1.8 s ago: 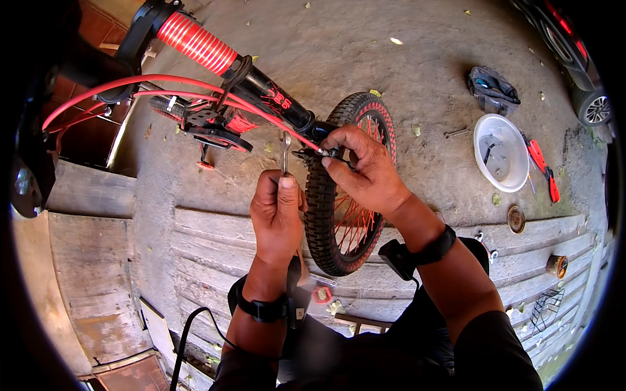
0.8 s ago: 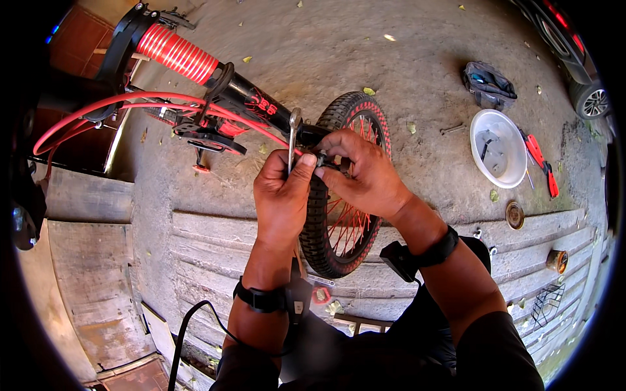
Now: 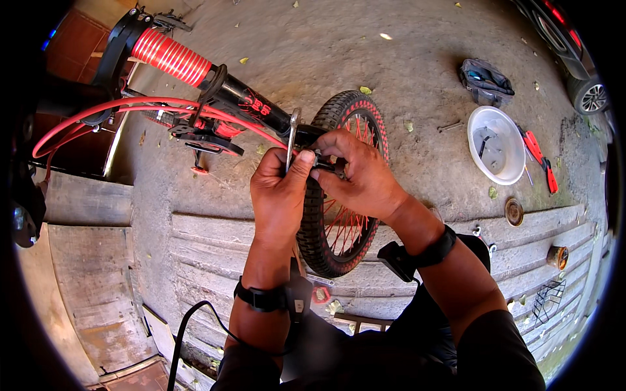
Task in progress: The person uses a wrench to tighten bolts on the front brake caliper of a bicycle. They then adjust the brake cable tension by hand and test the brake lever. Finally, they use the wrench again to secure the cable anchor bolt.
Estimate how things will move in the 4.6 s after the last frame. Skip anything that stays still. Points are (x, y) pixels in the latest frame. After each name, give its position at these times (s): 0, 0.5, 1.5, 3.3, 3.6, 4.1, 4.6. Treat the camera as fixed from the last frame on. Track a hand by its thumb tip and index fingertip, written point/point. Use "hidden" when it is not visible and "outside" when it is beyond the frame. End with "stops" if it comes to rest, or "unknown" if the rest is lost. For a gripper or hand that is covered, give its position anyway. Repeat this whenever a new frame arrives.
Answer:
silver open-end wrench: (291, 149) (291, 145) (287, 145) (292, 151) (292, 153) (289, 162) (280, 167)
left hand: (306, 155)/(305, 156) (304, 153)/(307, 155) (302, 153)/(306, 153) (308, 158)/(305, 158) (308, 164)/(307, 160) (305, 176)/(306, 167) (301, 177)/(304, 165)

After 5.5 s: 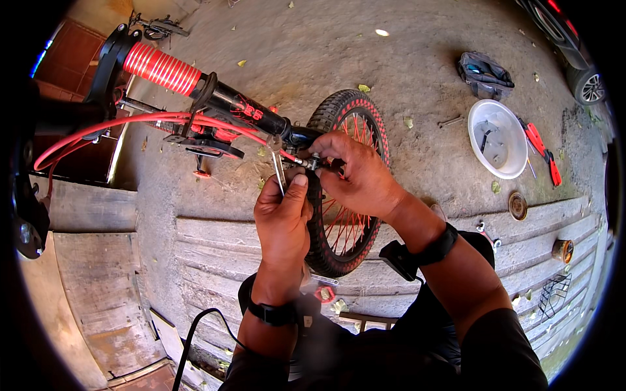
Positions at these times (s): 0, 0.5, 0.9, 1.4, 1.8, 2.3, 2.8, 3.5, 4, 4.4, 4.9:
silver open-end wrench: (279, 171) (276, 170) (269, 154) (268, 150) (280, 157) (283, 155) (284, 155) (284, 154) (281, 155) (278, 153) (269, 161)
left hand: (302, 178)/(300, 171) (299, 173)/(299, 171) (285, 155)/(290, 159) (288, 154)/(290, 159) (296, 160)/(298, 161) (298, 165)/(300, 158) (301, 162)/(298, 164) (301, 160)/(299, 163) (298, 163)/(298, 162) (300, 161)/(300, 160) (284, 166)/(289, 156)
right hand: (326, 171)/(317, 148) (325, 172)/(317, 147) (321, 174)/(317, 146) (311, 174)/(318, 149) (311, 173)/(317, 150) (313, 172)/(318, 151) (313, 173)/(318, 153) (315, 170)/(317, 152) (314, 169)/(317, 151) (315, 170)/(317, 150) (308, 168)/(307, 157)

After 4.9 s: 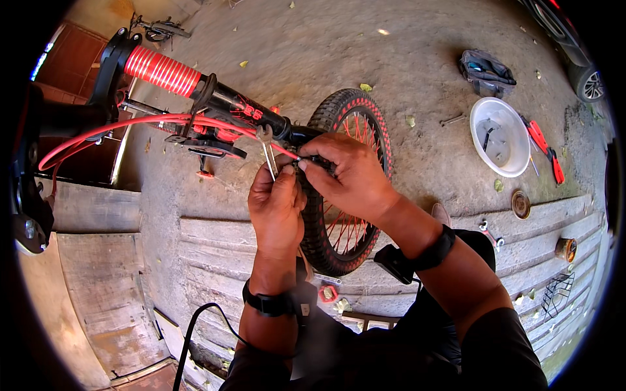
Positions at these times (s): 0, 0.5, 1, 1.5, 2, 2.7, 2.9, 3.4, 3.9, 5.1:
silver open-end wrench: (270, 160) (251, 140) (251, 139) (250, 139) (249, 139) (249, 139) (249, 139) (249, 139) hidden (249, 140)
left hand: (285, 166)/(290, 156) (268, 144)/(273, 135) (269, 143)/(273, 140) (270, 144)/(272, 141) stops

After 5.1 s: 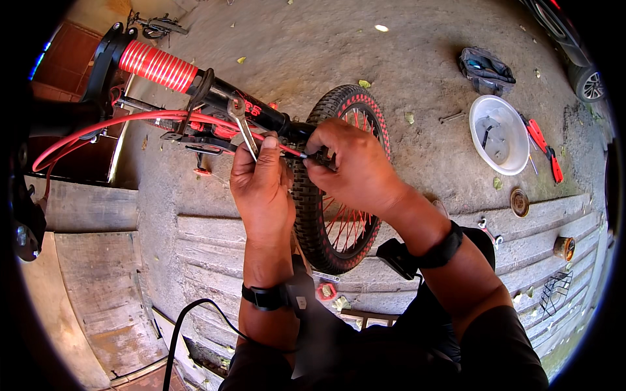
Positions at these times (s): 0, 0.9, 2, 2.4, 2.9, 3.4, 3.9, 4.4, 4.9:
silver open-end wrench: (247, 137) (265, 136) (279, 137) (268, 141) (260, 164) (260, 178) (264, 176) (247, 169) (257, 167)
left hand: (269, 138)/(272, 143) (283, 146)/(280, 146) (292, 145)/(286, 145) (276, 148)/(276, 141) (261, 177)/(267, 174) (276, 176)/(273, 180) (285, 170)/(283, 174) (262, 162)/(262, 167) (265, 167)/(269, 167)
right hand: (316, 164)/(317, 148) (322, 169)/(321, 145) (319, 169)/(316, 145) (332, 163)/(327, 136) (369, 149)/(364, 137) (342, 174)/(340, 163) (333, 167)/(335, 165) (338, 169)/(339, 160) (340, 168)/(343, 159)

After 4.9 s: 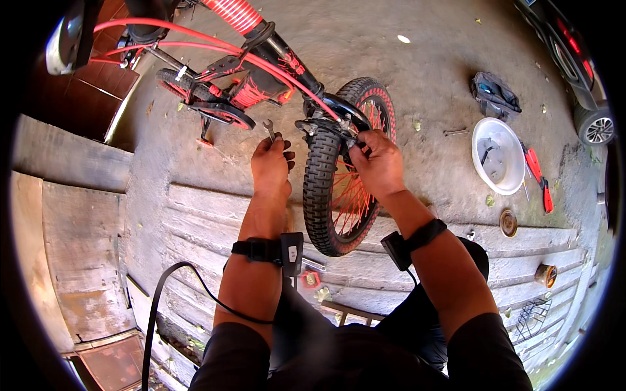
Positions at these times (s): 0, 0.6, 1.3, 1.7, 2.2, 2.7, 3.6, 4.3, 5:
silver open-end wrench: (272, 136) (292, 189) (345, 239) hidden hidden hidden hidden hidden hidden
red brake cable: (220, 44) (253, 53) (301, 53) (297, 50) (269, 67) (255, 55) (240, 48) (244, 50) (250, 54)
left hand: (280, 137)/(283, 139) (294, 195)/(300, 193) (339, 246)/(343, 243) (308, 185)/(304, 178) (358, 158)/(294, 124) (355, 156)/(284, 122) (347, 154)/(284, 127) (344, 154)/(291, 129) (350, 153)/(289, 130)
right hand: (354, 148)/(358, 141) (361, 142)/(362, 130) (387, 141)/(384, 128) (391, 140)/(385, 130) (371, 142)/(365, 133) (362, 145)/(359, 137) (361, 149)/(361, 144) (360, 152)/(361, 148) (357, 141)/(359, 146)

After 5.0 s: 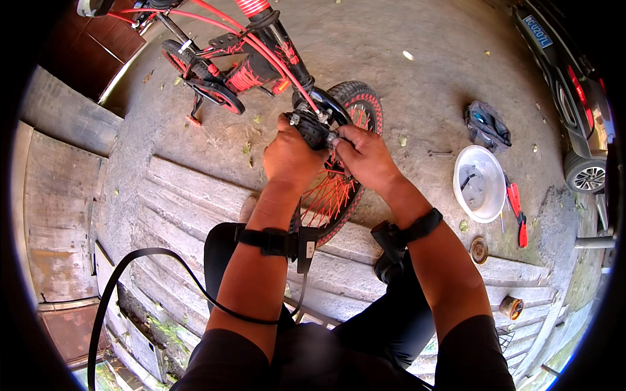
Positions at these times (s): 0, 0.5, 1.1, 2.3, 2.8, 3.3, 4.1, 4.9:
right hand: (337, 141)/(338, 147) (336, 142)/(338, 149) (332, 139)/(337, 130) (333, 129)/(331, 127) (333, 128)/(330, 128) (335, 127)/(328, 127) (333, 146)/(333, 135) (334, 145)/(334, 131)

